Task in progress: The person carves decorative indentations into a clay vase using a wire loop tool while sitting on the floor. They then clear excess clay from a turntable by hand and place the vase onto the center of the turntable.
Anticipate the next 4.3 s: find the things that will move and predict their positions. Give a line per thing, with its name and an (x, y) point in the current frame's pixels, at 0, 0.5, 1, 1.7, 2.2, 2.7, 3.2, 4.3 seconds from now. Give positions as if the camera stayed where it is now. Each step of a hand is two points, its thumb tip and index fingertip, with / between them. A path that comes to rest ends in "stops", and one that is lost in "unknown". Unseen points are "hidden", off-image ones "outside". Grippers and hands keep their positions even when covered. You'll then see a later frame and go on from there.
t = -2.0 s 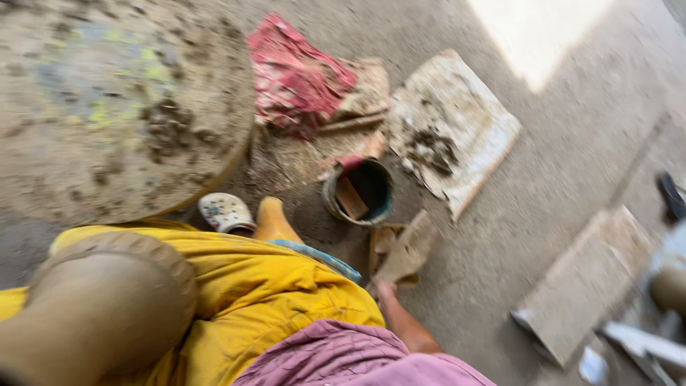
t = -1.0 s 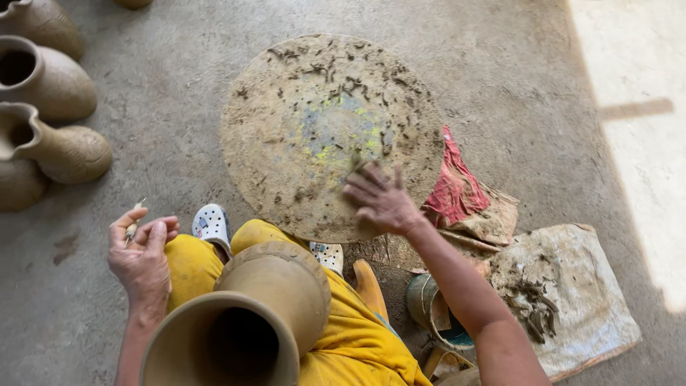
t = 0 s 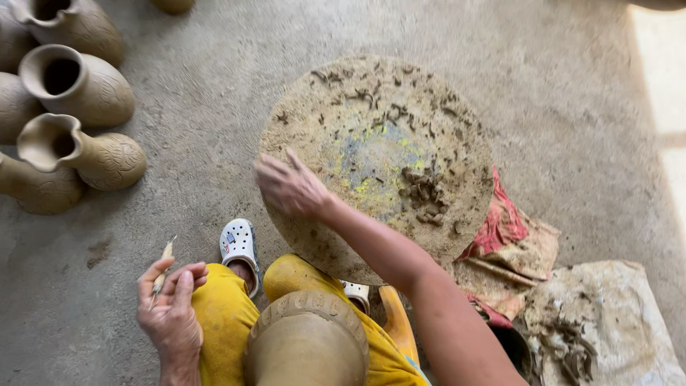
wire loop tool with wooden handle: (162, 271) (229, 241) (296, 257) (292, 253) (280, 226) (285, 221) (288, 222) (281, 224)
left hand: (187, 274)/(171, 260) (243, 265)/(241, 243) (293, 292)/(308, 268) (287, 287)/(308, 263) (292, 249)/(300, 225) (291, 252)/(308, 218) (288, 248)/(305, 220) (278, 229)/(288, 214)
right hand: (278, 191)/(259, 175) (388, 96)/(384, 86) (304, 213)/(293, 191) (439, 131)/(429, 131) (437, 215)/(466, 200) (442, 147)/(447, 133) (409, 131)/(408, 117) (437, 180)/(441, 185)

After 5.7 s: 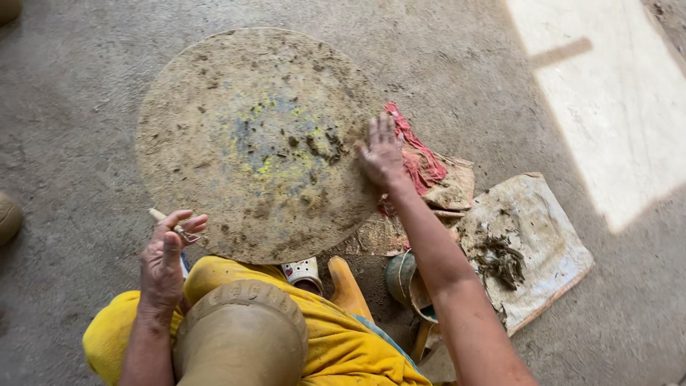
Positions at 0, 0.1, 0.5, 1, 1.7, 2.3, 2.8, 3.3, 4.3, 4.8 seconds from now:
clay vase with flared neck: (240, 341) (240, 341) (240, 341) (240, 341) (240, 341) (240, 341) (240, 341) (240, 341) (240, 341) outside
wire loop tool with wooden handle: (171, 224) (172, 224) (165, 225) (166, 228) (146, 227) (148, 228) (137, 235) (141, 228) (31, 347) outside
left hand: (170, 234)/(186, 212) (169, 234)/(187, 211) (163, 236)/(184, 212) (163, 234)/(183, 213) (154, 232)/(169, 211) (146, 230)/(163, 209) (135, 238)/(151, 217) (130, 248)/(172, 225) (57, 356)/(68, 329) outside/(116, 376)
right hand: (354, 138)/(376, 113) (328, 152)/(345, 122) (287, 139)/(279, 133) (397, 113)/(389, 120) (377, 193)/(382, 177) (460, 186)/(451, 169) (235, 177)/(224, 155) (404, 134)/(397, 136) (373, 267)/(359, 213) outside/(224, 359)

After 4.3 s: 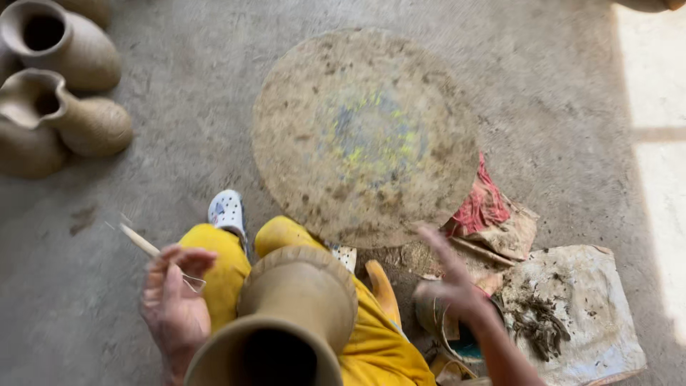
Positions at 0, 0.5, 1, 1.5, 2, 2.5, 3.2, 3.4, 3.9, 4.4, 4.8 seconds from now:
clay vase with flared neck: (284, 322) (270, 342) (379, 134) (405, 101) (404, 127) (404, 127) (404, 127) (404, 127) (400, 117) stops
wire loop tool with wooden handle: (152, 252) (171, 324) (285, 100) (314, 76) (208, 89) (254, 163) (268, 160) (276, 134) (313, 117) (336, 150) (478, 246)
round pottery turntable: (366, 137) (366, 137) (366, 137) (366, 137) (366, 137) (352, 149) (356, 156) stops
left hand: (167, 267)/(179, 248) (186, 330)/(210, 300) (325, 110)/(340, 106) (357, 86)/(350, 75) (237, 102)/(249, 100) (268, 181)/(271, 168) (287, 180)/(294, 168) (295, 156)/(299, 144) (327, 143)/(331, 126) (329, 204)/(345, 207) (321, 200)/(320, 186)
right hand: (423, 289)/(424, 235) outside/(303, 317) (377, 167)/(397, 141) (377, 155)/(384, 133) (450, 202)/(456, 189) (452, 202)/(451, 200) (502, 203)/(490, 196) (452, 170)/(432, 160) (432, 146)/(419, 138) (428, 209)/(430, 195) (453, 226)/(443, 218)

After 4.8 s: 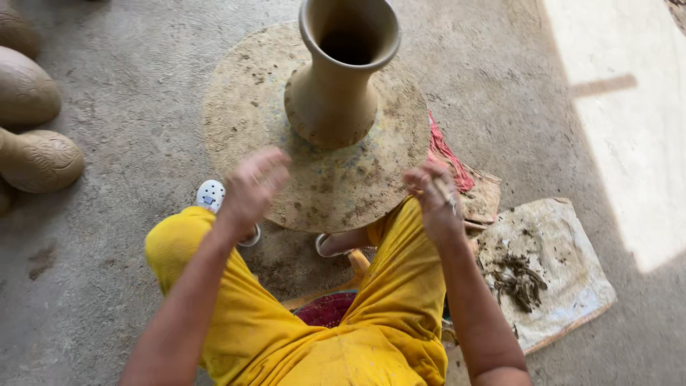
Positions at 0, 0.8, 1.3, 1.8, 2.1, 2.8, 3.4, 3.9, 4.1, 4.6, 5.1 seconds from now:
wire loop tool with wooden handle: (444, 194) (389, 122) (403, 197) (413, 262) (384, 267) (354, 311) (419, 129) (407, 148) (406, 149) (399, 144) (390, 143)
left hand: (282, 174)/(280, 162) (281, 82)/(286, 77) (292, 175)/(306, 188) (346, 252)/(351, 240) (331, 263)/(338, 247) (378, 277)/(376, 278) (238, 167)/(201, 174) (245, 171)/(210, 175) (247, 174)/(199, 169) (242, 171)/(204, 171) (226, 155)/(200, 157)
right hand: (417, 178)/(408, 174) (381, 100)/(378, 95) (429, 184)/(408, 193) (398, 264)/(391, 255) (365, 274)/(360, 270) (348, 323)/(341, 314) (424, 124)/(416, 116) (409, 136)/(404, 131) (407, 137)/(403, 132) (398, 134)/(396, 130) (384, 133)/(388, 127)

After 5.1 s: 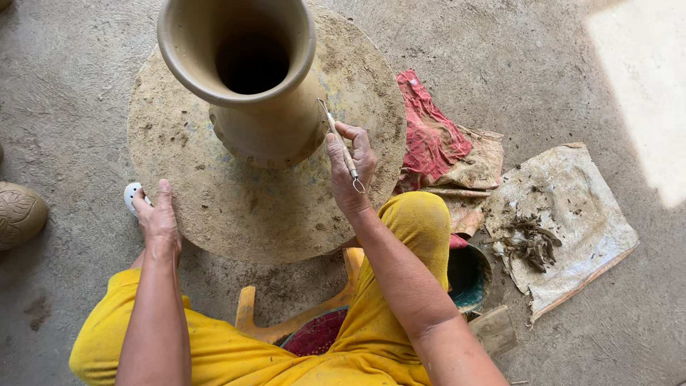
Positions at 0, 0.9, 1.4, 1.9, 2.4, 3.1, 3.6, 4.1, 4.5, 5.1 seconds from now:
left hand: (167, 181)/(143, 184) (184, 194)/(147, 201) (193, 204)/(160, 210) (203, 213)/(174, 220) (166, 202)/(154, 205) (194, 223)/(183, 227) (208, 232)/(196, 241) (186, 224)/(180, 223) (198, 230)/(192, 234) (195, 233)/(193, 229)

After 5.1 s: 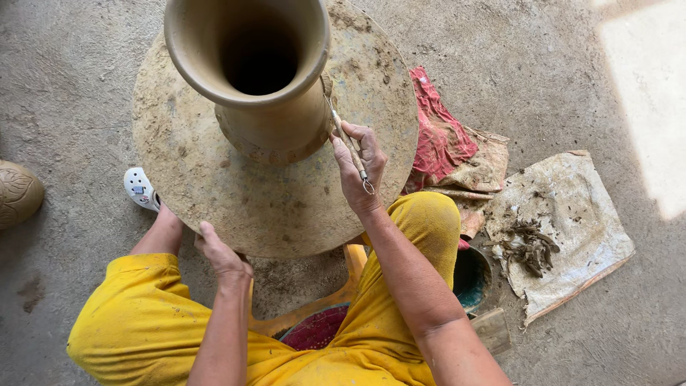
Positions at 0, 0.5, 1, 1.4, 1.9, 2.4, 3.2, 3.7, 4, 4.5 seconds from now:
left hand: (198, 224)/(197, 220) (197, 226)/(198, 220) (200, 230)/(203, 224) (190, 222)/(191, 218) (175, 210)/(176, 206) (187, 217)/(189, 214) (177, 209)/(177, 205) (186, 210)/(180, 214) (196, 218)/(192, 218) (189, 212)/(184, 210)

